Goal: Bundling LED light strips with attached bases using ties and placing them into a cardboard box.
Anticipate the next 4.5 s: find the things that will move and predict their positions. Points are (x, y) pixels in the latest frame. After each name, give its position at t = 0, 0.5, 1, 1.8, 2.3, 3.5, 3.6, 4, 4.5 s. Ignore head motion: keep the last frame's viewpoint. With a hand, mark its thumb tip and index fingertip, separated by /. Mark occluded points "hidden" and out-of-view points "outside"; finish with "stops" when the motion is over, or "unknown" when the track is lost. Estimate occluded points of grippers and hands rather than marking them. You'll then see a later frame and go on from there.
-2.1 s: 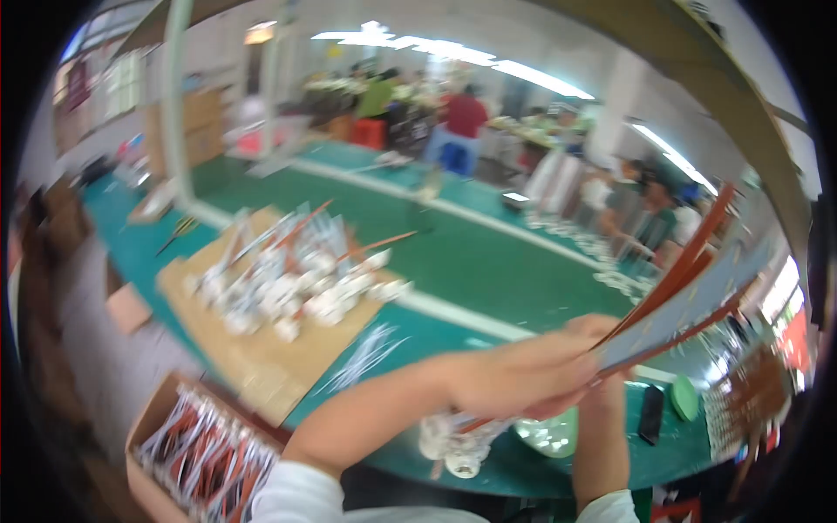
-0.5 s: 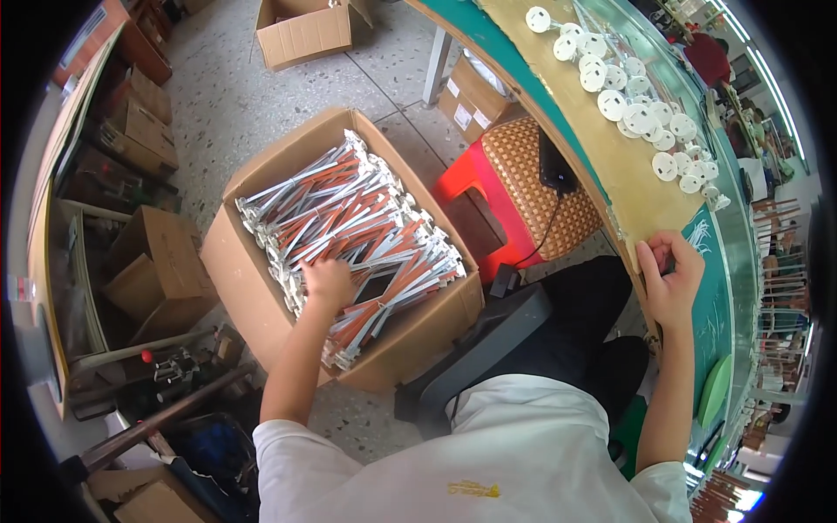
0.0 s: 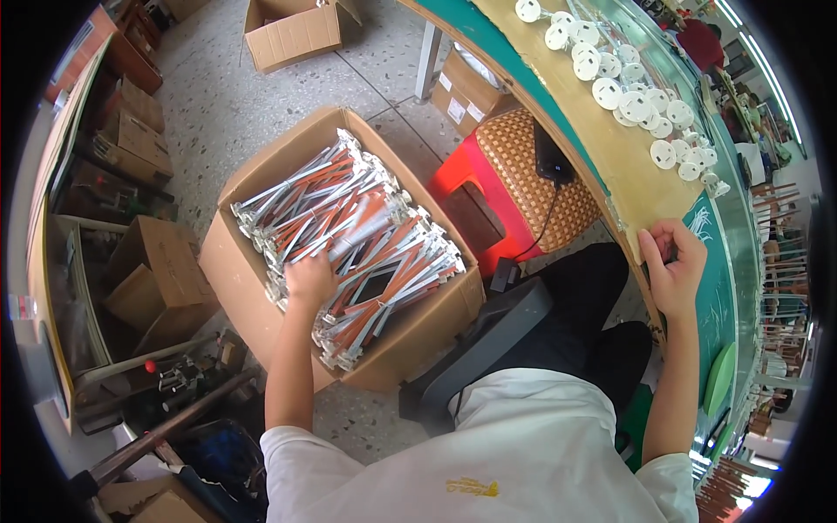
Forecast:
tied bundle of orange and white LED strips with round bases: (337, 246) (258, 227) (254, 266) (363, 228) (352, 218) (367, 256) stops
left hand: (332, 275)/(320, 265) (282, 232)/(278, 226) (254, 245)/(260, 240) (353, 317)/(341, 286) (378, 220)/(376, 166) (415, 247)/(394, 223) (409, 242)/(388, 219) (455, 111)/(457, 116) (376, 329)/(352, 305)
right hand: (647, 233)/(655, 241) (647, 232)/(655, 241) (665, 237)/(671, 247) (492, 273)/(466, 189) (470, 245)/(499, 163) (681, 288)/(693, 273) (682, 293)/(698, 271) (710, 334)/(730, 316) (686, 375)/(693, 369)

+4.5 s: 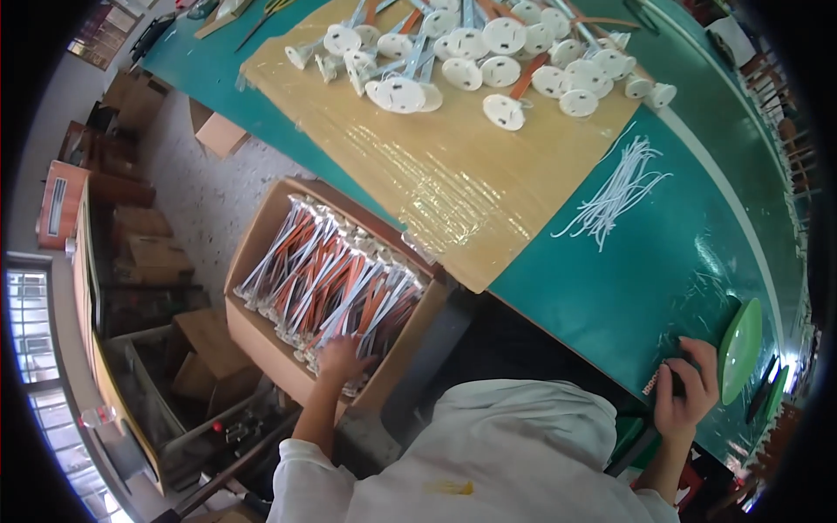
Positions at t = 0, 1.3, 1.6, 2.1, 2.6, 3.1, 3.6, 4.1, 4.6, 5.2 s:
tied bundle of orange and white LED strips with round bases: (343, 303) (276, 340) (294, 279) (302, 260) (318, 272) (330, 276) (331, 276) hidden hidden hidden
left hand: (367, 359)/(343, 344) (284, 353)/(286, 341) (300, 273)/(289, 276) (305, 261)/(300, 261) (343, 255)/(323, 232) (357, 258)/(347, 245) (357, 269)/(354, 250) (361, 128)/(353, 137) (389, 100)/(368, 97) (391, 91)/(375, 95)
right hand: (670, 370)/(677, 364) (679, 368)/(682, 354) (688, 361)/(689, 354) (711, 354)/(707, 363) (700, 337)/(707, 354) (698, 335)/(707, 353) (675, 324)/(692, 345) (710, 250)/(723, 250) (532, 9)/(567, 27) (507, 13)/(550, 18)

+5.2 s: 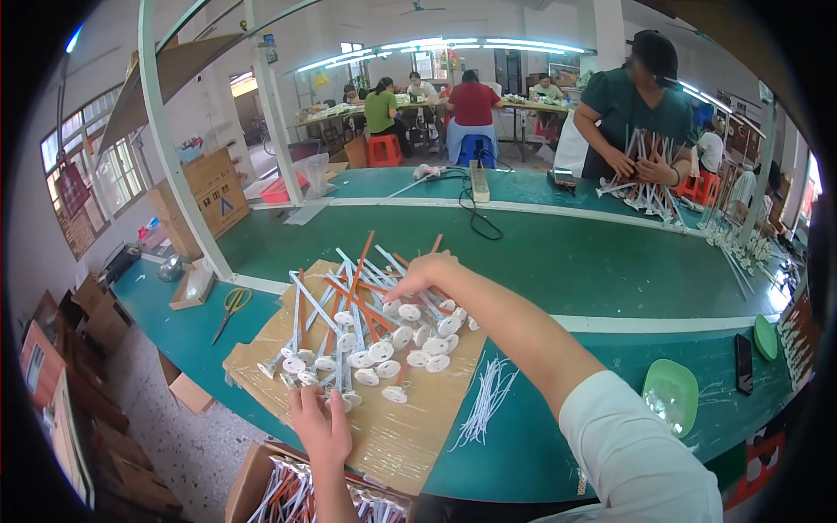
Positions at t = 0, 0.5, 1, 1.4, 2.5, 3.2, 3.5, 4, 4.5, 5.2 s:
bunch of orange and white LED strips with round bases: (412, 285) (423, 279) (368, 301) (326, 306) (335, 242) (428, 274) (436, 245) (423, 274) (421, 282) (434, 271)
right hand: (389, 300)/(421, 281) (423, 278)/(427, 268) (349, 286)/(357, 280) (310, 304)/(316, 306) (308, 244)/(320, 248) (422, 276)/(429, 270) (427, 242)/(426, 247) (411, 293)/(431, 285) (417, 300)/(425, 292) (424, 295)/(443, 280)

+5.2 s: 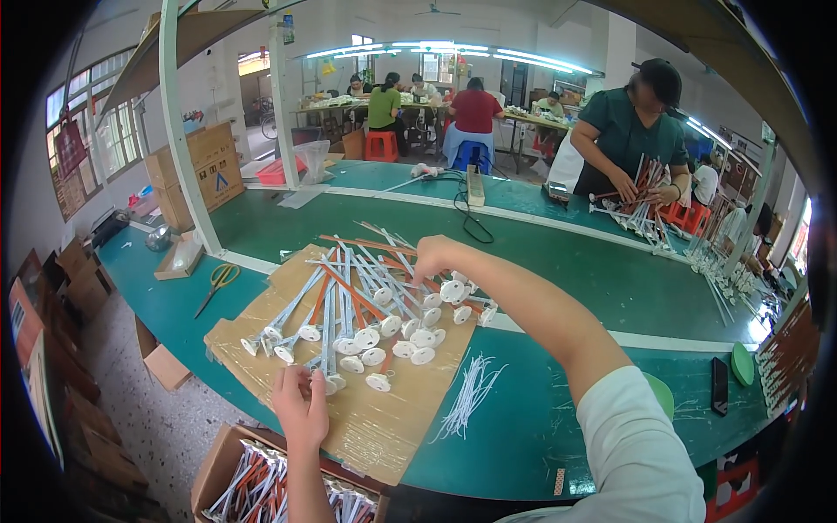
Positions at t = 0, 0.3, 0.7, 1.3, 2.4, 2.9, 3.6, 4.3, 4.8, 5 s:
bunch of orange and white LED strips with round bases: (425, 265) (423, 272) (434, 268) (448, 264) (495, 267) (558, 281) (540, 331) (528, 281) (627, 327) (659, 336)
left hand: (317, 373)/(312, 380) (317, 373)/(312, 380) (316, 374)/(311, 381) (315, 374)/(309, 380) (465, 301)/(444, 277) (402, 306)/(363, 275) (568, 306)/(553, 293) (517, 284)/(495, 267) (580, 239)/(554, 224) (701, 259)/(676, 326)
right hand: (413, 287)/(433, 275) (413, 291)/(431, 283) (427, 289)/(439, 279) (436, 280)/(442, 273) (491, 298)/(493, 287) (547, 284)/(544, 296) (526, 400)/(536, 372) (550, 276)/(534, 264) (711, 311)/(722, 244) (633, 373)/(670, 286)

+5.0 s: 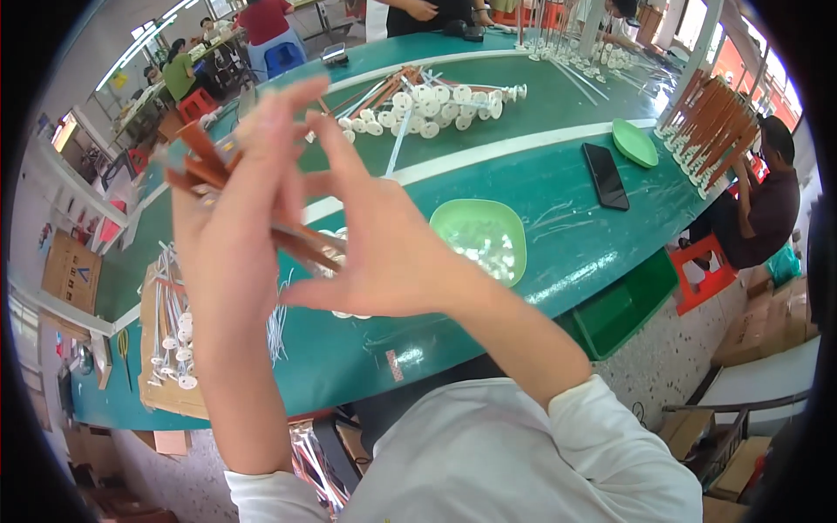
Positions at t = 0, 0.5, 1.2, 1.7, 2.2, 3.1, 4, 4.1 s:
bunch of orange and white LED strips with round bases: (275, 229) (358, 218) (335, 240) (369, 261) (211, 381) (281, 346) (428, 272) (430, 272)
white twist tie: hidden hidden hidden hidden (292, 283) (353, 292) (411, 303) (413, 298)
left hand: (246, 103)/(266, 214) (327, 267)/(361, 273) (317, 289)/(355, 276) (362, 313)/(392, 329) (203, 396)/(240, 403) (262, 372)/(295, 319) (428, 301)/(418, 289) (425, 303)/(416, 291)
right hand: (313, 268)/(325, 128) (312, 193)/(298, 222) (295, 242)/(318, 215) (297, 288)/(312, 258) (306, 273)/(295, 268) (358, 281)/(351, 283) (457, 334)/(414, 315) (458, 330)/(414, 304)

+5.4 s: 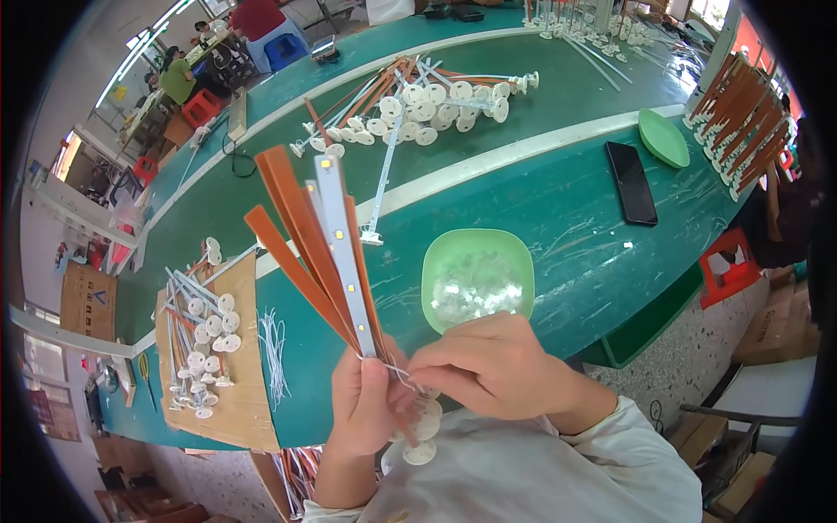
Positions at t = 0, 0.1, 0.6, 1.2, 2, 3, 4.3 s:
bunch of orange and white LED strips with round bases: (360, 333) (368, 336) (395, 334) (385, 352) (335, 356) (356, 365) (456, 386)
white twist tie: (396, 371) (394, 373) (409, 377) (412, 380) (365, 401) (389, 404) hidden
left hand: (369, 356)/(397, 359) (370, 357)/(398, 362) (387, 366)/(427, 376) (386, 377)/(408, 374) (343, 397)/(363, 397) (375, 392)/(385, 383) (445, 411)/(434, 386)
right hand: (419, 378)/(419, 367) (421, 385)/(414, 370) (442, 378)/(433, 362) (430, 379)/(427, 370) (401, 411)/(395, 396) (412, 421)/(417, 406) (473, 412)/(463, 406)

